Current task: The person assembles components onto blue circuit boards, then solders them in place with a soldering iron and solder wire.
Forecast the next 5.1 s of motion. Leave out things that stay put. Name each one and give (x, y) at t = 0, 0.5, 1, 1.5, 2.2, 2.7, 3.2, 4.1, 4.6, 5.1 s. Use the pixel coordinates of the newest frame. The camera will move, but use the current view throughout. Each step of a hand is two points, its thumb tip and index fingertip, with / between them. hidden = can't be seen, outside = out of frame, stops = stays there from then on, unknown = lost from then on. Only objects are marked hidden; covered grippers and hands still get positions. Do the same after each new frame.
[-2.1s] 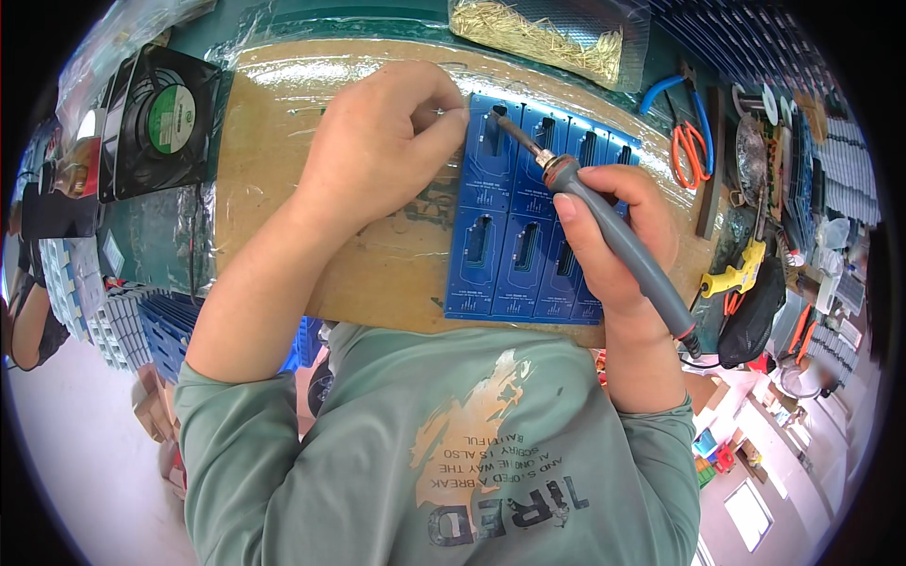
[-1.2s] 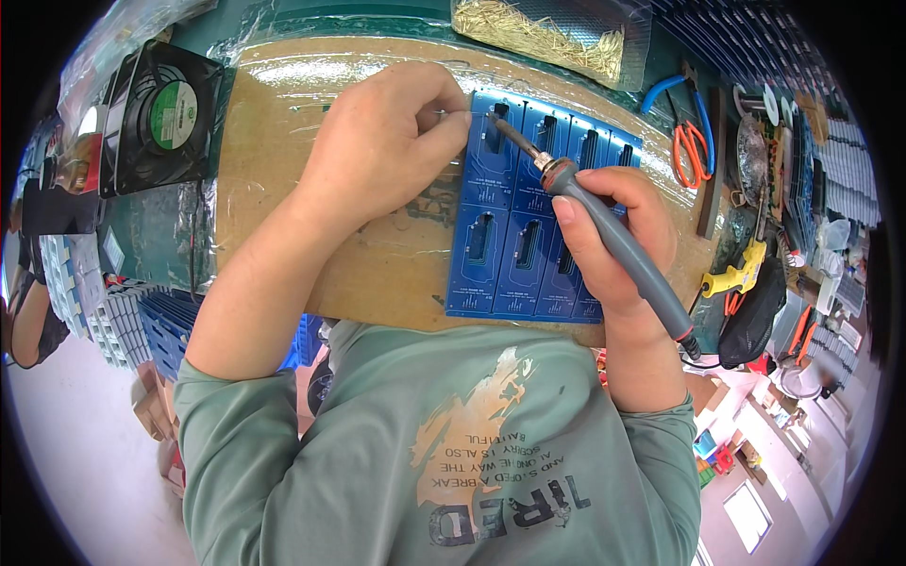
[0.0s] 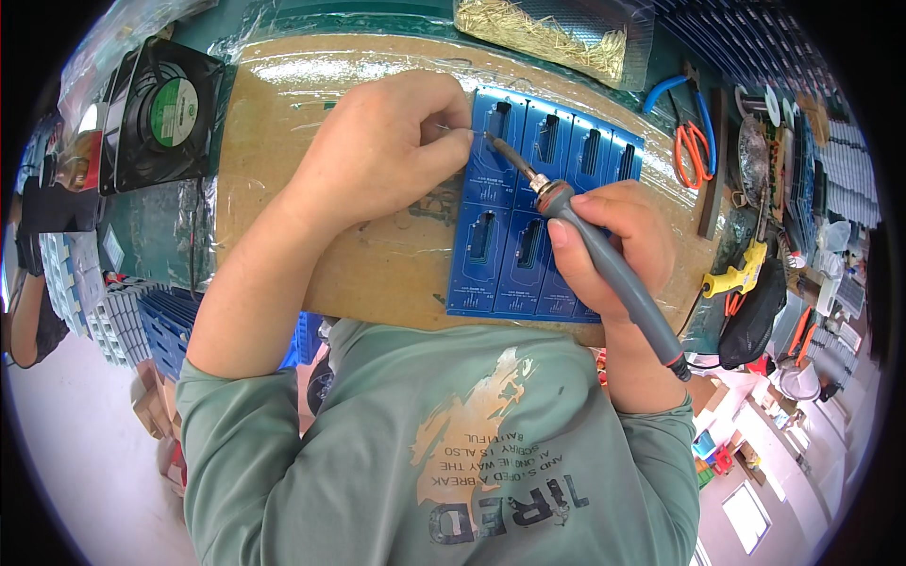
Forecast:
grey soldering iron: (600, 250) (612, 251) (625, 251) (591, 318) (585, 319) (574, 324) (572, 327) (565, 343) (546, 356) (546, 357)
thin solder wire: (471, 132) (474, 133) (459, 68) (473, 206) (473, 217) (463, 228) (460, 231) (456, 251) stops
left hand: (458, 141)/(448, 128) (461, 137)/(452, 129) (437, 86)/(437, 80) (439, 218)/(442, 207) (446, 229)/(450, 221) (437, 240)/(439, 233) (434, 240)/(438, 235) (434, 255)/(441, 251) stops

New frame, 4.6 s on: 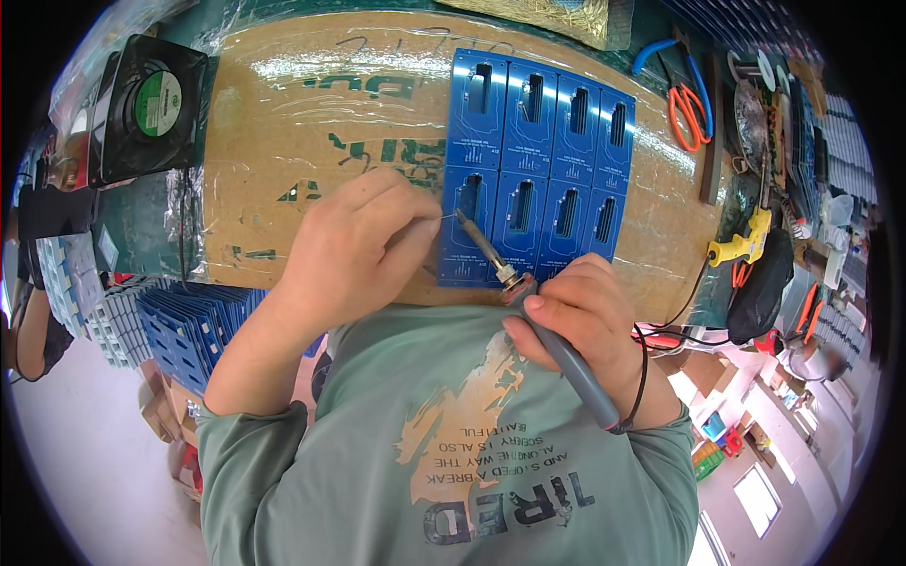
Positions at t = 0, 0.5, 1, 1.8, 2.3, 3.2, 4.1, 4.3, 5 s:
grey soldering iron: (545, 327) (545, 328) (593, 302) (619, 287) (615, 292) (606, 302) (600, 318) (595, 321) (576, 331)
thin solder wire: (444, 215) (444, 216) (433, 170) (510, 190) (508, 189) (495, 204) (494, 221) stops
left hand: (425, 224)/(429, 216) (425, 224)/(430, 218) (409, 185)/(412, 171) (472, 197)/(479, 188) (472, 198)/(476, 191) (463, 211)/(466, 201) (464, 229)/(468, 221) stops
right hand: (512, 319)/(530, 301) (509, 318)/(538, 297) (550, 298)/(587, 275) (579, 279)/(611, 254) (575, 284)/(607, 261) (566, 292)/(598, 269) (563, 312)/(595, 288) (559, 314)/(591, 290) (543, 321)/(574, 307)

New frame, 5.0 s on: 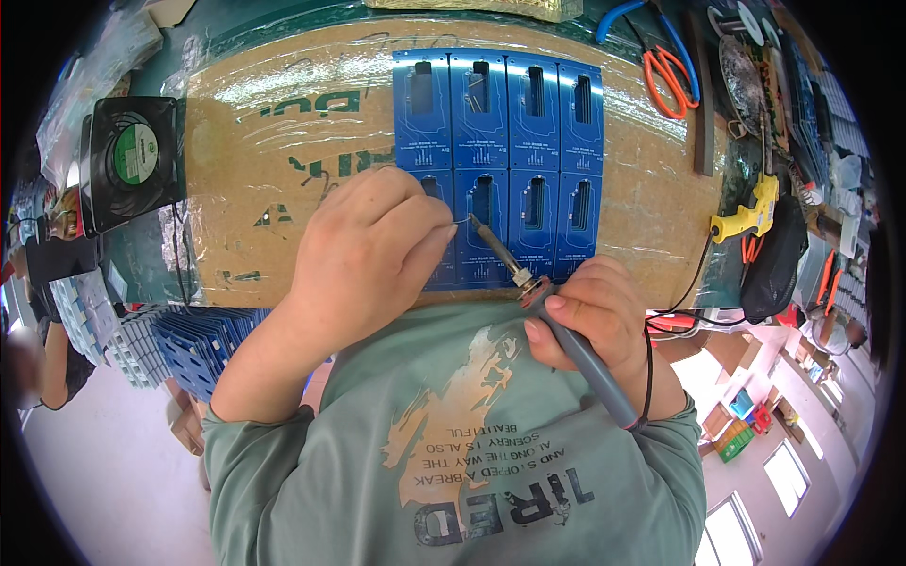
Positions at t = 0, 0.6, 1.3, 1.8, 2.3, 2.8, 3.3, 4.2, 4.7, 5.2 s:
grey soldering iron: (559, 327) (645, 263) (628, 288) (625, 286) (619, 294) (617, 295) (615, 297) (599, 323) (614, 322) (667, 295)
thin solder wire: (460, 221) (469, 178) (521, 183) (522, 183) (511, 195) (512, 194) (511, 196) (510, 221) (506, 190) (545, 177)
left hand: (437, 230)/(437, 221) (444, 194)/(447, 179) (496, 190)/(499, 183) (496, 192)/(503, 184) (482, 202)/(489, 196) (488, 205)/(493, 196) (487, 208)/(492, 199) (485, 228)/(494, 222) (481, 203)/(492, 186) (513, 185)/(518, 174)
right hand: (527, 318)/(552, 303) (608, 258)/(641, 235) (590, 270)/(620, 253) (590, 269)/(620, 252) (583, 280)/(615, 263) (581, 282)/(611, 265) (580, 285)/(609, 268) (569, 313)/(600, 297) (577, 313)/(608, 294) (637, 280)/(667, 266)

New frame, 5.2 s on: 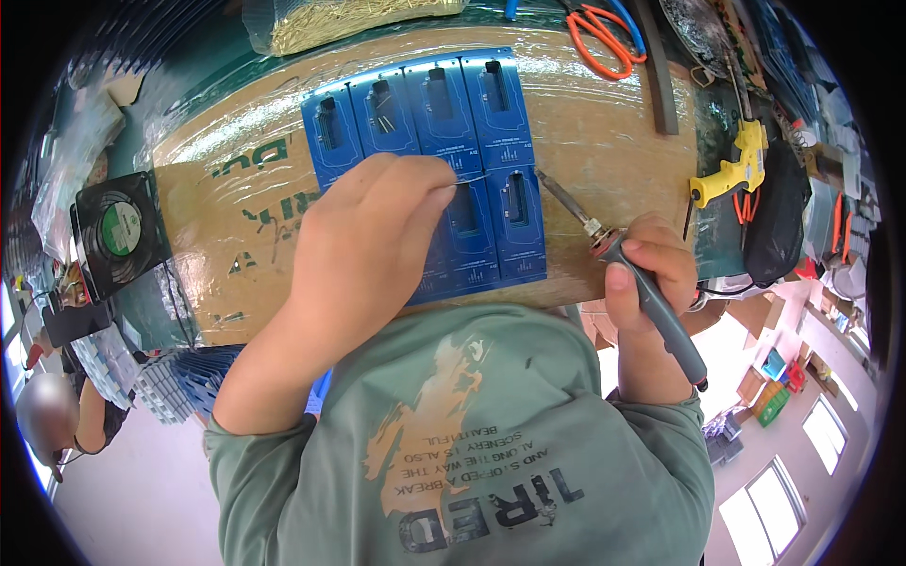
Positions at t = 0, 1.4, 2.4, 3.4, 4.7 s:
grey soldering iron: (637, 279) (624, 287) (617, 290) (610, 313) (552, 306)
thin solder wire: (469, 180) (496, 191) (494, 194) (500, 216) (389, 193)
left hand: (437, 196)/(440, 183) (468, 203)/(470, 193) (467, 202)/(471, 195) (469, 229)/(480, 215) (376, 208)/(369, 196)
right hand: (601, 266)/(632, 246) (574, 277)/(602, 258) (570, 284)/(599, 265) (568, 307)/(598, 290) (537, 307)/(558, 287)

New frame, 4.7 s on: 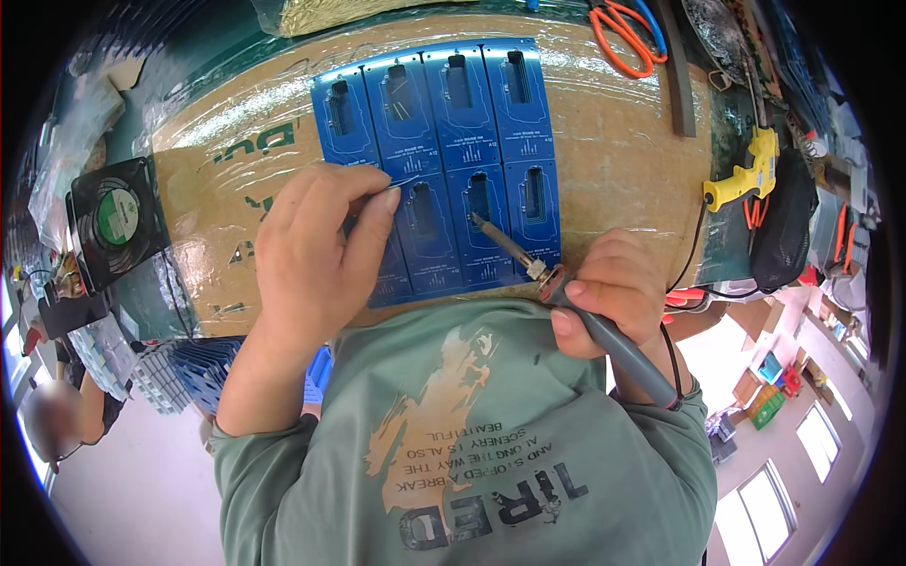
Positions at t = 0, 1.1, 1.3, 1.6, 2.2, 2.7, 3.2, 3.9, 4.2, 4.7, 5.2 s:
grey soldering iron: (583, 314) (842, 277) (828, 226) (817, 208) (821, 194) stops
left hand: (389, 197)/(382, 184) (229, 178)/(242, 153) (248, 182)/(265, 160) (273, 182)/(295, 168) (321, 188)/(326, 156) (320, 191)/(328, 158) (317, 197)/(327, 160) (310, 196)/(328, 158) (310, 192)/(330, 158) stops
right hand: (552, 306)/(577, 288) (849, 244)/(843, 246) (826, 196)/(823, 198) (815, 200)/(804, 188) (561, 151)/(543, 128) (568, 151)/(544, 127) (580, 151)/(548, 130) (554, 119)/(545, 135) (548, 71)/(542, 90) (531, 66)/(538, 91) (511, 47)/(526, 66)

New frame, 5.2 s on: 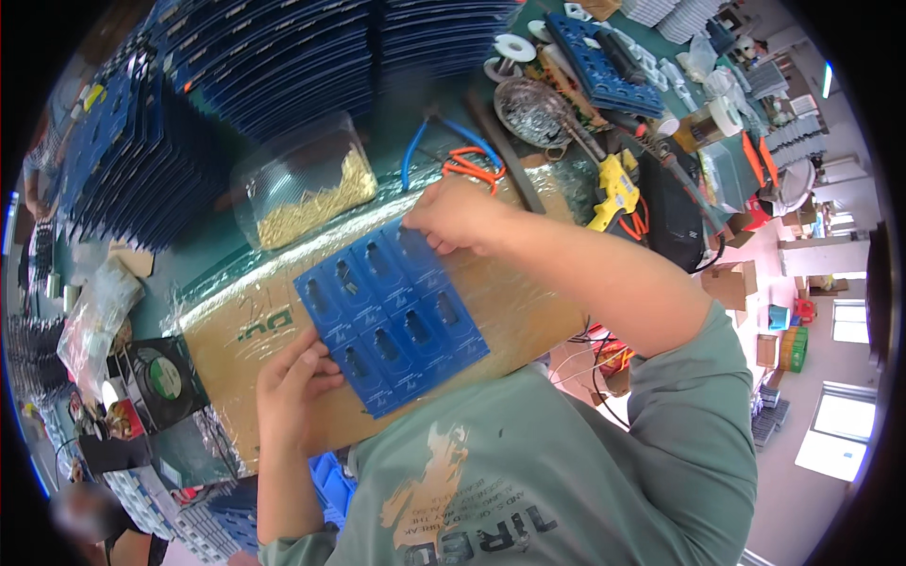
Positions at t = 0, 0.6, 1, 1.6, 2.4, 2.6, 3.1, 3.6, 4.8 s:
blue circuit board panel: (391, 318) (390, 318) (387, 322) (389, 325) (389, 326) (391, 322) (392, 323) (393, 326) (394, 350)
left hand: (310, 352)/(318, 330) (312, 354)/(317, 330) (308, 357)/(313, 334) (303, 353)/(305, 329) (280, 289)/(294, 285) (285, 288)/(296, 279) (294, 274)/(300, 280) (304, 283)/(304, 287) (327, 293)/(309, 307)
right hand: (399, 222)/(415, 229) (403, 217)/(411, 228) (413, 248)/(418, 255) (416, 253)/(413, 253) (452, 281)/(450, 279) (455, 278)/(453, 276) (457, 275)/(455, 273) (456, 280)/(452, 277) (453, 304)/(456, 308)

